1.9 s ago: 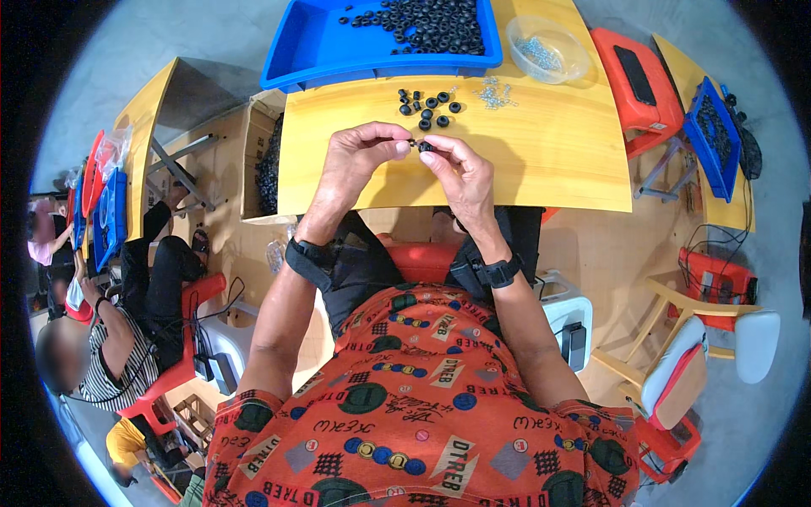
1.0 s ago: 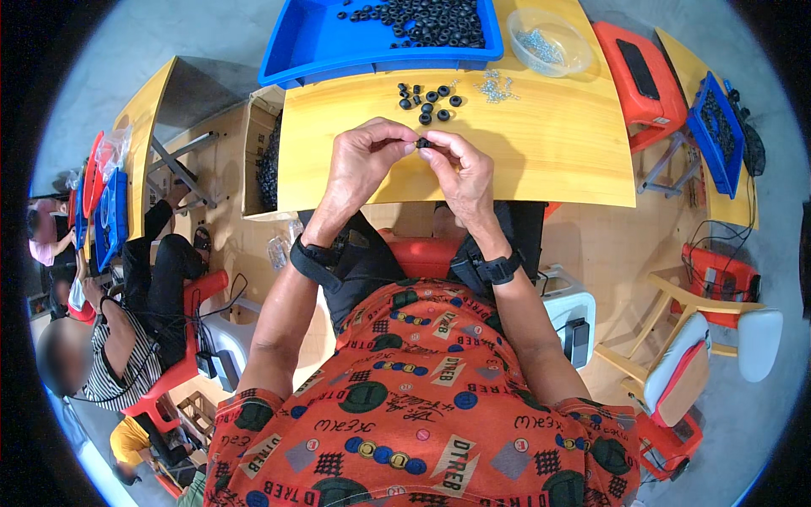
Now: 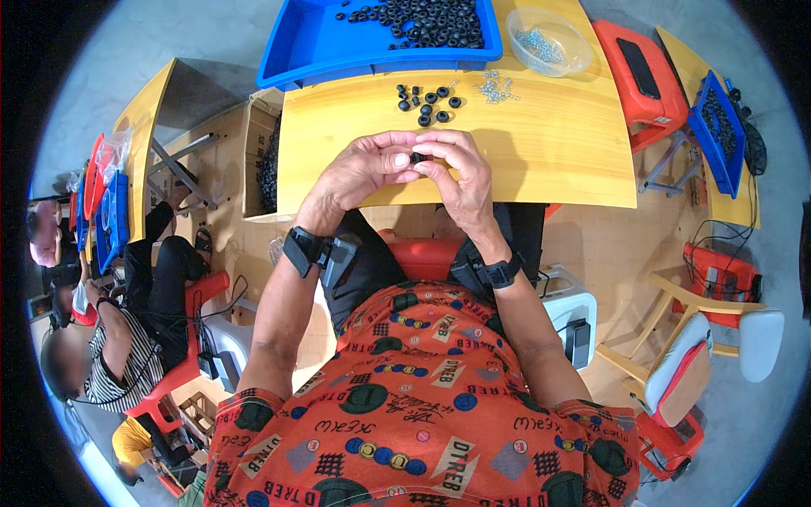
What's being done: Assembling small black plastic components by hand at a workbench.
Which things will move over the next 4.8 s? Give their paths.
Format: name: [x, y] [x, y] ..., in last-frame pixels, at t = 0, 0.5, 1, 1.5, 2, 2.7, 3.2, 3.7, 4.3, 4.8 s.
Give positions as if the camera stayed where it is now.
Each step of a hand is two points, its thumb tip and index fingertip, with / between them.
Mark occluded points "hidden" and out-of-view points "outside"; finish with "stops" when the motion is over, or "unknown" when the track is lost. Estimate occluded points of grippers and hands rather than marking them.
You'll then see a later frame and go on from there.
black plastic wheel: [417, 158] [410, 164] [408, 162] [408, 156] [408, 159] [410, 163] [409, 170] [411, 174] [406, 178] [404, 184]
small black plastic bushing: hidden hidden hidden [396, 153] [402, 159] hidden hidden hidden [400, 177] hidden
left hand: [401, 157]/[414, 141] [397, 166]/[409, 148] [391, 163]/[400, 150] [384, 158]/[390, 154] [387, 159]/[392, 156] [395, 164]/[396, 160] [392, 167]/[398, 155] [403, 177]/[401, 159] [387, 178]/[390, 170] [382, 192]/[386, 182]
right hand: [418, 166]/[418, 151] [411, 171]/[409, 159] [405, 173]/[405, 156] [405, 170]/[410, 152] [405, 170]/[411, 154] [410, 172]/[412, 158] [406, 179]/[406, 164] [408, 182]/[408, 168] [405, 190]/[407, 170] [405, 196]/[407, 175]

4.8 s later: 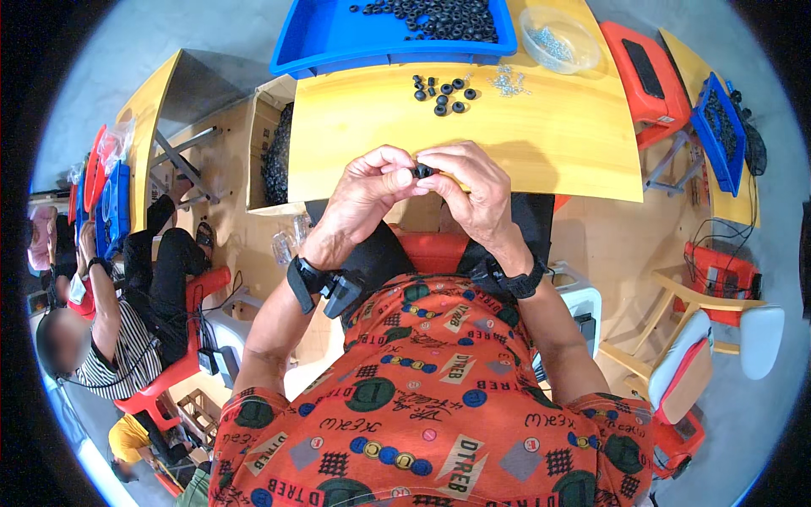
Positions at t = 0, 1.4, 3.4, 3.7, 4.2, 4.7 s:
black plastic wheel: [423, 170] [414, 145] [374, 109] stops
black plastic wheel: [419, 95] [419, 95] [419, 133] [422, 123] [417, 122] [425, 130]
small silver screw: hidden hidden hidden hidden [484, 115] [434, 127]
left hand: [400, 177]/[404, 168] [403, 148]/[402, 142] [416, 143]/[418, 132] [416, 138]/[416, 121] [413, 136]/[411, 117] [417, 144]/[420, 121]
right hand: [423, 182]/[426, 161] [413, 158]/[419, 143] [509, 108]/[505, 101] [507, 112]/[504, 107] [491, 121]/[488, 119] [441, 133]/[444, 128]

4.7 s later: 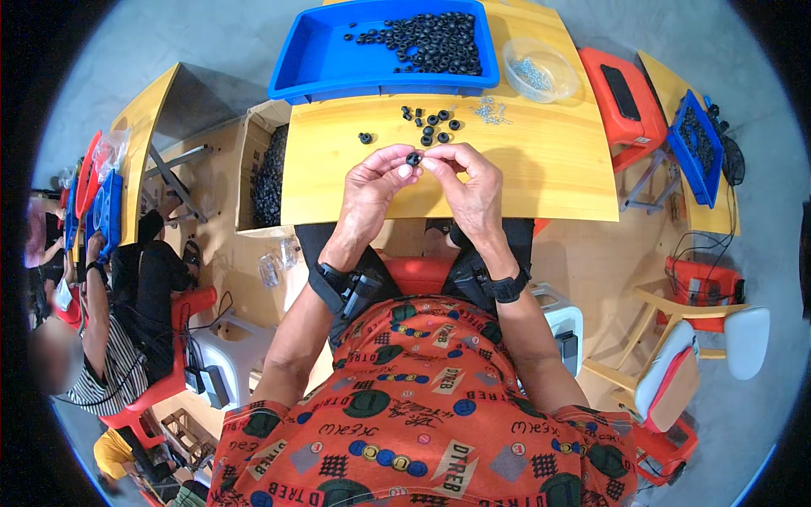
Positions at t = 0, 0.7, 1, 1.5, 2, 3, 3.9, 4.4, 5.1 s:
black plastic wheel: [413, 160] [412, 162] [411, 168] [417, 169] [440, 159] [434, 164] [425, 164] [422, 166] [420, 169]
small black plastic bushing: [418, 122] [418, 122] [418, 122] [418, 122] [418, 122] [404, 157] [399, 164] [399, 164] [408, 168]
left hand: [404, 172]/[407, 150] [405, 173]/[411, 158] [405, 176]/[407, 162] [401, 167]/[409, 167] [398, 138]/[401, 128] [391, 163]/[395, 156] [387, 168]/[394, 160] [388, 167]/[394, 158] [392, 165]/[398, 167]
right hand: [428, 163]/[430, 158] [418, 182]/[423, 160] [419, 185]/[416, 161] [416, 184]/[418, 166] [431, 172]/[438, 158] [428, 177]/[433, 162] [418, 177]/[421, 162] [415, 180]/[420, 165] [413, 183]/[419, 169]

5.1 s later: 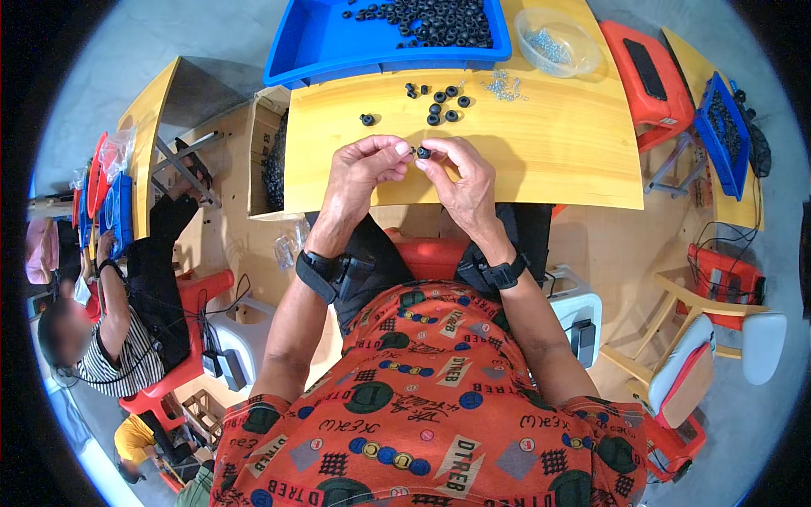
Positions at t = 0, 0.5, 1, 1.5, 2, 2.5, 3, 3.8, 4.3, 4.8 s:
left hand: [396, 147]/[403, 148] [404, 149]/[405, 152] [406, 151]/[403, 155] [407, 152]/[405, 155] [396, 156]/[402, 151] [396, 165]/[406, 156] [409, 165]/[409, 152] [404, 158]/[398, 154] [402, 161]/[404, 155] [401, 168]/[418, 167]
right hand: [420, 166]/[426, 150] [418, 168]/[422, 149] [418, 168]/[421, 152] [419, 170]/[425, 156] [416, 172]/[419, 152] [420, 176]/[418, 159] stops

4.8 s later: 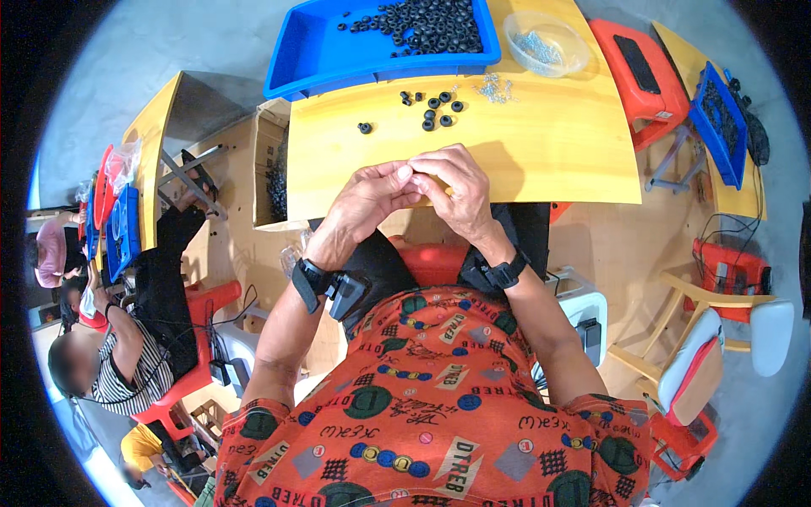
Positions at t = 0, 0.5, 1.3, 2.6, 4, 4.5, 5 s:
black plastic wheel: [411, 169] [411, 172] [405, 180] [358, 140] stops
black plastic wheel: [428, 125] [428, 125] [428, 125] [428, 125] [414, 140] [409, 138] [413, 145]
small silver screw: hidden hidden hidden hidden hidden [439, 134] [420, 144]
left hand: [399, 173]/[415, 172] [386, 177]/[408, 168] [389, 180]/[404, 180] [354, 134]/[350, 122] [414, 152]/[414, 136] [409, 152]/[408, 137] [415, 157]/[410, 137]
right hand: [413, 182]/[412, 166] [411, 185]/[411, 167] [405, 187]/[403, 178] [464, 154]/[469, 140] [464, 92]/[455, 85] [446, 137]/[446, 131] [429, 148]/[425, 142]

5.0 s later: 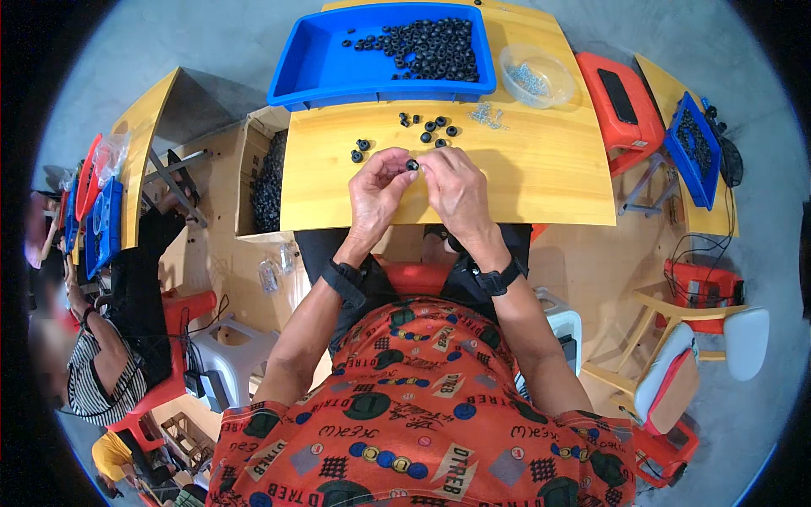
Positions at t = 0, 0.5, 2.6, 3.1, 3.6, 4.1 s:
black plastic wheel: [412, 165] [413, 166] [438, 166] [421, 170] [414, 171] [411, 171]
small black plastic bushing: [403, 115] [403, 115] hidden [415, 164] [406, 167] [398, 168]
left hand: [410, 176]/[406, 157] [412, 178]/[408, 165] [398, 138]/[405, 127] [409, 168]/[413, 161] [394, 169]/[396, 158] [382, 171]/[388, 164]
right hand: [425, 169]/[423, 163] [425, 174]/[423, 166] [432, 175]/[435, 161] [417, 185]/[419, 164] [412, 184]/[414, 166] [410, 184]/[413, 166]

